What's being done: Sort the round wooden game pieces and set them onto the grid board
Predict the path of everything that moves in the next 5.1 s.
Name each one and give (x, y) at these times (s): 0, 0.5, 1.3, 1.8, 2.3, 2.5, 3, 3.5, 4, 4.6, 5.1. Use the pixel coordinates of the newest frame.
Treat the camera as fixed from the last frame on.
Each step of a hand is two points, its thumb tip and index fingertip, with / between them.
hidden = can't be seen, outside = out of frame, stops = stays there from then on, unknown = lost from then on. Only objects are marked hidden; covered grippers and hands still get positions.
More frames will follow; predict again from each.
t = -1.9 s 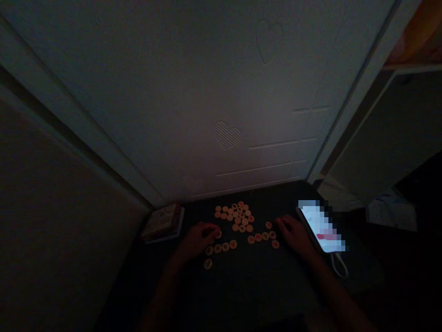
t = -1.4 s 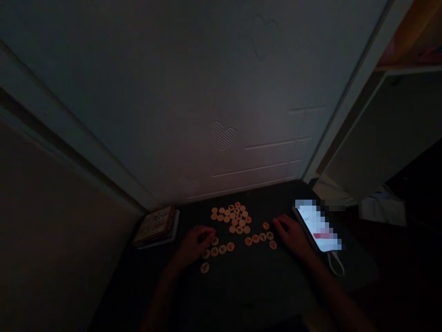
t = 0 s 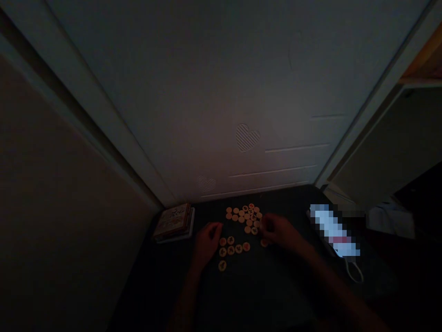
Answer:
round wooden game piece: (261, 230) (284, 212) (284, 213) (280, 216) (277, 221) (276, 221) (273, 228) stops
round wooden game piece: (247, 230) (247, 230) (247, 230) (247, 230) (247, 230) (247, 230) (247, 230) (247, 230) (247, 230) (247, 229) (223, 217)
left hand: (221, 227)/(223, 226) (221, 227)/(223, 227) (220, 226)/(221, 226) (219, 226)/(220, 225) (218, 226)/(219, 226) (218, 226)/(219, 225) (219, 226)/(220, 225) (219, 226)/(220, 226) (224, 224)/(225, 223) (249, 232)/(251, 228) (225, 218)/(226, 213)
right hand: (263, 230)/(262, 228) (286, 211)/(283, 208) (285, 212)/(284, 212) (283, 213)/(280, 213) (279, 217)/(276, 219) (278, 218)/(275, 219) (272, 226)/(272, 227) (273, 227)/(270, 228) (276, 221)/(273, 221) (281, 216)/(276, 217) (281, 215)/(277, 216)

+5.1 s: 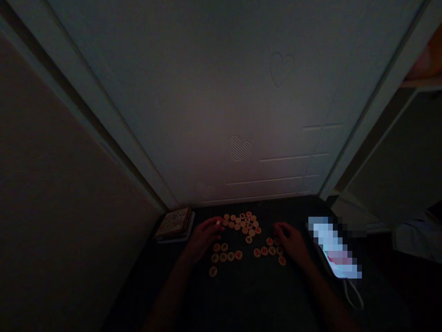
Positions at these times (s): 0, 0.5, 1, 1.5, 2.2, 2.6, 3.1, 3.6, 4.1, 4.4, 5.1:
round wooden game piece: (218, 223) (203, 226) hidden hidden hidden (212, 227) (217, 235) (218, 239) stops
round wooden game piece: (258, 231) (258, 231) (258, 231) (258, 231) (258, 231) (258, 231) (258, 231) (258, 231) (258, 231) (259, 230) (275, 230)
left hand: (218, 224)/(222, 220) (208, 222)/(210, 215) (208, 222)/(214, 221) (209, 222)/(215, 217) (215, 228)/(220, 223) (212, 224)/(216, 217) (218, 235)/(219, 233) (220, 236)/(221, 236) (215, 231)/(217, 228) (214, 230)/(216, 226) (215, 231)/(218, 230)
right hand: (276, 226)/(273, 226) (278, 225)/(275, 227) (277, 225)/(275, 226) (277, 225)/(276, 227) (276, 225)/(275, 226) (277, 226)/(275, 226) (275, 226)/(275, 227) (273, 227)/(272, 227) (256, 231)/(256, 231) (257, 232)/(257, 231) (276, 233)/(275, 231)

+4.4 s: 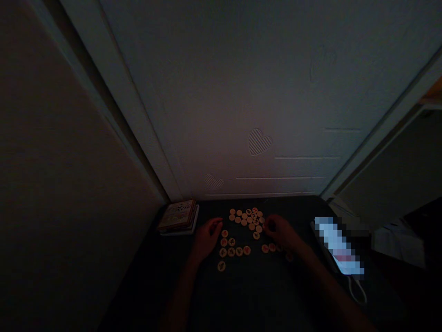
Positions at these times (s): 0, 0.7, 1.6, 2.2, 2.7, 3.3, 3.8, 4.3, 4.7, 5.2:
round wooden game piece: (266, 226) (282, 227) stops
round wooden game piece: (256, 235) (256, 235) (256, 235) (256, 235) (256, 235) (249, 231) (226, 224) stops
left hand: (223, 224)/(223, 220) (222, 225)/(225, 224) (224, 227)/(226, 223) (221, 224)/(223, 221) (255, 237)/(260, 230) (251, 234)/(249, 232) (230, 224)/(226, 225) (223, 218)/(223, 219) (226, 223)/(225, 220) (221, 221)/(223, 221)
right hand: (265, 228)/(265, 227) (285, 230)/(282, 228) (285, 231)/(283, 228) (290, 227)/(285, 230) (292, 226)/(287, 230) (293, 225)/(288, 232) (292, 225)/(287, 231) (292, 225)/(288, 232) (277, 226)/(275, 221) (259, 232)/(260, 230)

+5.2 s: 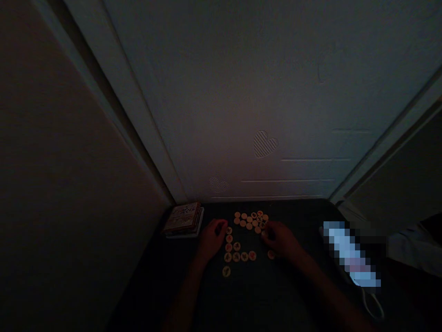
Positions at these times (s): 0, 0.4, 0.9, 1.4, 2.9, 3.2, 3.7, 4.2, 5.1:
round wooden game piece: (264, 230) (290, 221) (293, 223) (290, 226) stops
round wooden game piece: (258, 230) (258, 230) (258, 230) (258, 230) (258, 230) (259, 234) (247, 217) (231, 216) (231, 218)
left hand: (226, 225)/(228, 224) (226, 225)/(228, 224) (226, 224)/(226, 224) (225, 224)/(226, 222) (259, 234)/(262, 230) (262, 241)/(261, 237) (252, 219)/(250, 214) (230, 215)/(229, 210) (233, 219)/(230, 214)
right hand: (265, 237)/(266, 234) (293, 221)/(289, 218) (295, 220)/(293, 217) (292, 222)/(290, 222) (296, 220)/(291, 221) stops

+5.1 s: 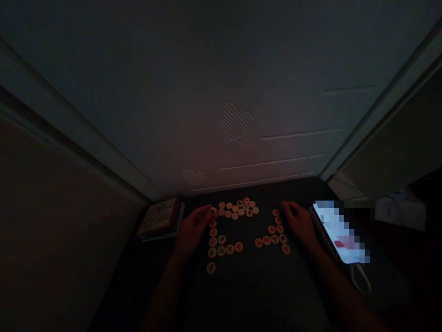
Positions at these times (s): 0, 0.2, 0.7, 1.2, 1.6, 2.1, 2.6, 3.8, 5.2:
round wooden game piece: (213, 211) (215, 215) (222, 225) (223, 229) stops
round wooden game piece: (256, 210) (256, 210) (256, 210) (256, 210) (256, 210) (256, 210) (255, 211) (269, 219) (271, 220)
left hand: (213, 214)/(211, 207) (216, 216)/(215, 211) (225, 227)/(225, 224) (225, 229)/(226, 225) (217, 219)/(220, 216) (208, 213)/(208, 208) (206, 215)/(209, 210) (206, 214)/(208, 210) (243, 217)/(246, 212)
right hand: (284, 205)/(281, 205) (284, 205)/(280, 205) (284, 205)/(279, 206) (283, 205)/(278, 206) (284, 205)/(279, 206) (261, 212)/(259, 210) (258, 215)/(254, 213) (269, 218)/(267, 216) (288, 202)/(281, 206)

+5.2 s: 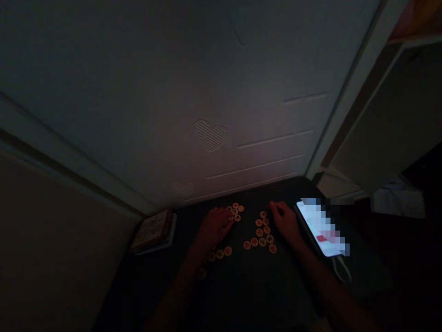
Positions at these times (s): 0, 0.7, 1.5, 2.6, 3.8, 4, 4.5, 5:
round wooden game piece: (230, 217) (200, 202) (223, 219) (222, 245) stops
round wooden game piece: (238, 218) (238, 218) (238, 218) (238, 218) (238, 218) (239, 219) (250, 223) (247, 235)
left hand: (232, 222)/(235, 217) (197, 202)/(201, 199) (227, 222)/(227, 216) (216, 241)/(219, 238) (194, 222)/(197, 220) stops
right hand: (272, 203)/(268, 207) (273, 203)/(268, 208) (272, 204)/(269, 208) (272, 204)/(269, 209) (238, 221)/(239, 220) (240, 222)/(239, 218) (249, 225)/(248, 222) (248, 236)/(249, 238)

